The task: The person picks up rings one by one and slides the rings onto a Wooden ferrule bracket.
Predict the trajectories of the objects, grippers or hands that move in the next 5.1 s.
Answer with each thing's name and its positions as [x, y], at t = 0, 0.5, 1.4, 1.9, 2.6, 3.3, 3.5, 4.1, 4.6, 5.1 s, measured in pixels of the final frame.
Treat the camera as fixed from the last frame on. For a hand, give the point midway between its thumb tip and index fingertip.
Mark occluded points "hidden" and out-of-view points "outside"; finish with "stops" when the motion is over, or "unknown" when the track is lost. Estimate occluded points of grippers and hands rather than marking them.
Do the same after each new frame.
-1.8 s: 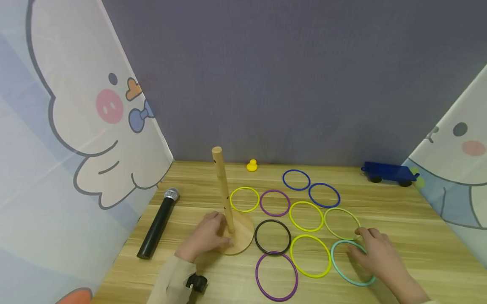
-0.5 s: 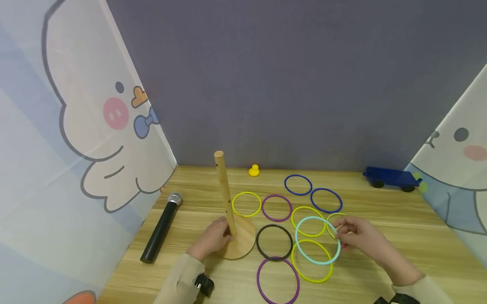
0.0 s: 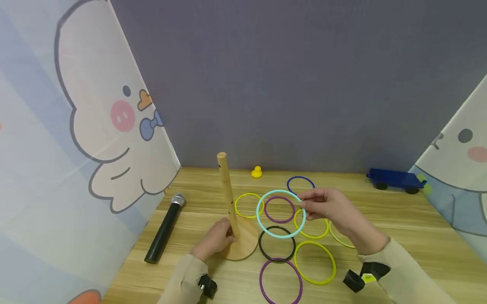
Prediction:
turquoise ring: [281, 215] [250, 190] [235, 186] [243, 212] [238, 236] stops
yellow ring: [250, 205] [250, 205] [250, 205] [250, 205] [250, 205] [250, 205] [250, 205] [251, 206] [257, 196] [268, 195]
left hand: [235, 242] [235, 242] [235, 243] [233, 240] [225, 246] stops
right hand: [301, 206] [272, 179] [255, 180] [260, 208] [251, 232] [256, 218] [259, 208] [264, 204] [271, 191] [285, 187]

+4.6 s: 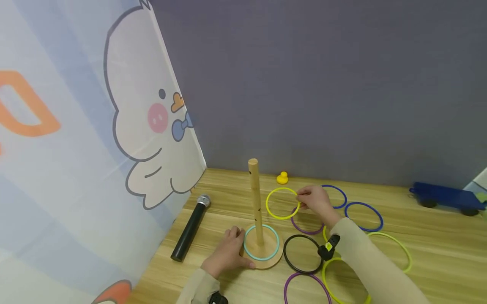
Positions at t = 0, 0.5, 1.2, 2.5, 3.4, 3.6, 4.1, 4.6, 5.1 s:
yellow ring: [283, 203] [297, 205] [278, 177] [265, 239] [264, 244] stops
purple ring: [307, 294] [307, 294] [307, 294] [307, 294] [307, 294] [307, 294] [309, 298] [304, 290] [292, 247]
right hand: [298, 199] [316, 196] [302, 164] [280, 235] [299, 252] [311, 275] [317, 286] [316, 278] [310, 241]

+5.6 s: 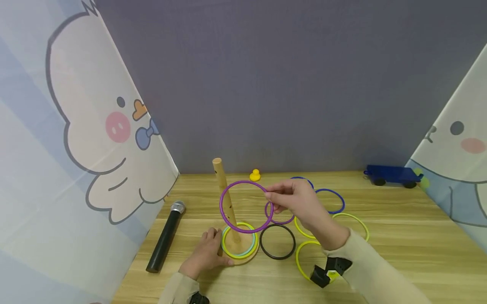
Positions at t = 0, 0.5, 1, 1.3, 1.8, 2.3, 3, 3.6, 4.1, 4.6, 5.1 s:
purple ring: [247, 207] [230, 177] [232, 192] [238, 217] [241, 238] stops
yellow ring: [317, 263] [317, 263] [317, 263] [317, 263] [317, 263] [317, 263] [316, 261] [314, 254] [295, 236] [267, 208] [241, 180]
right hand: [266, 198] [252, 167] [250, 186] [253, 211] [253, 232] [269, 236] [334, 258] [332, 250] [311, 228] [287, 199] [263, 170]

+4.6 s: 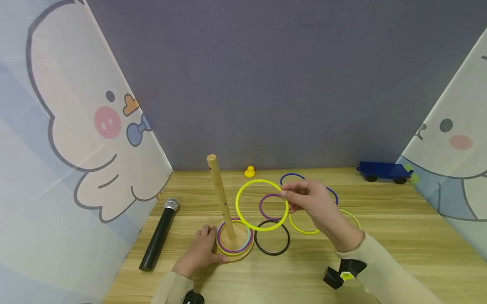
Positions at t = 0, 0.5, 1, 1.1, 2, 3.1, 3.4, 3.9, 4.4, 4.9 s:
yellow ring: [262, 205] [236, 177] [225, 184] [227, 190] [235, 234] stops
black ring: [272, 238] [272, 238] [272, 238] [272, 238] [272, 238] [273, 238] [275, 239] [277, 238] [278, 232] [265, 219]
right hand: [282, 196] [259, 167] [245, 174] [245, 181] [248, 228] [287, 236] [291, 238] [292, 237] [294, 230] [282, 214]

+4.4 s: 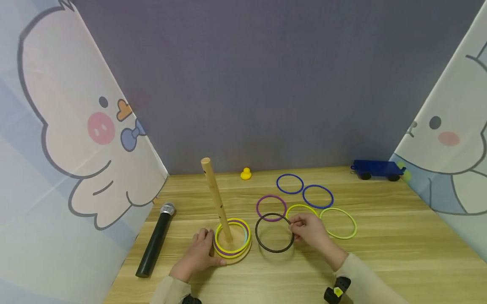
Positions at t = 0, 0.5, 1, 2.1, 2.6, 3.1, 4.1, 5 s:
black ring: [275, 232] [261, 221] [239, 208] [222, 186] [228, 220] [232, 236] stops
right hand: [291, 230] [278, 214] [257, 198] [240, 179] [243, 214] [244, 230] [299, 227] [360, 226]

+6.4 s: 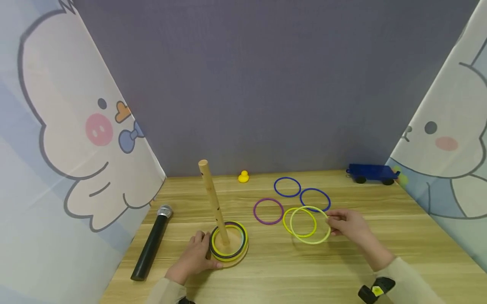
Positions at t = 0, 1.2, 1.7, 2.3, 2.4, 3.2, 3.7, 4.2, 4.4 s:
light green ring: [310, 225] [253, 222] [231, 202] [219, 177] [218, 177] [221, 196] [230, 226] [227, 236] [227, 238]
right hand: [330, 222] [269, 212] [250, 191] [241, 167] [240, 169] [239, 189] [244, 221] [239, 232] [241, 232]

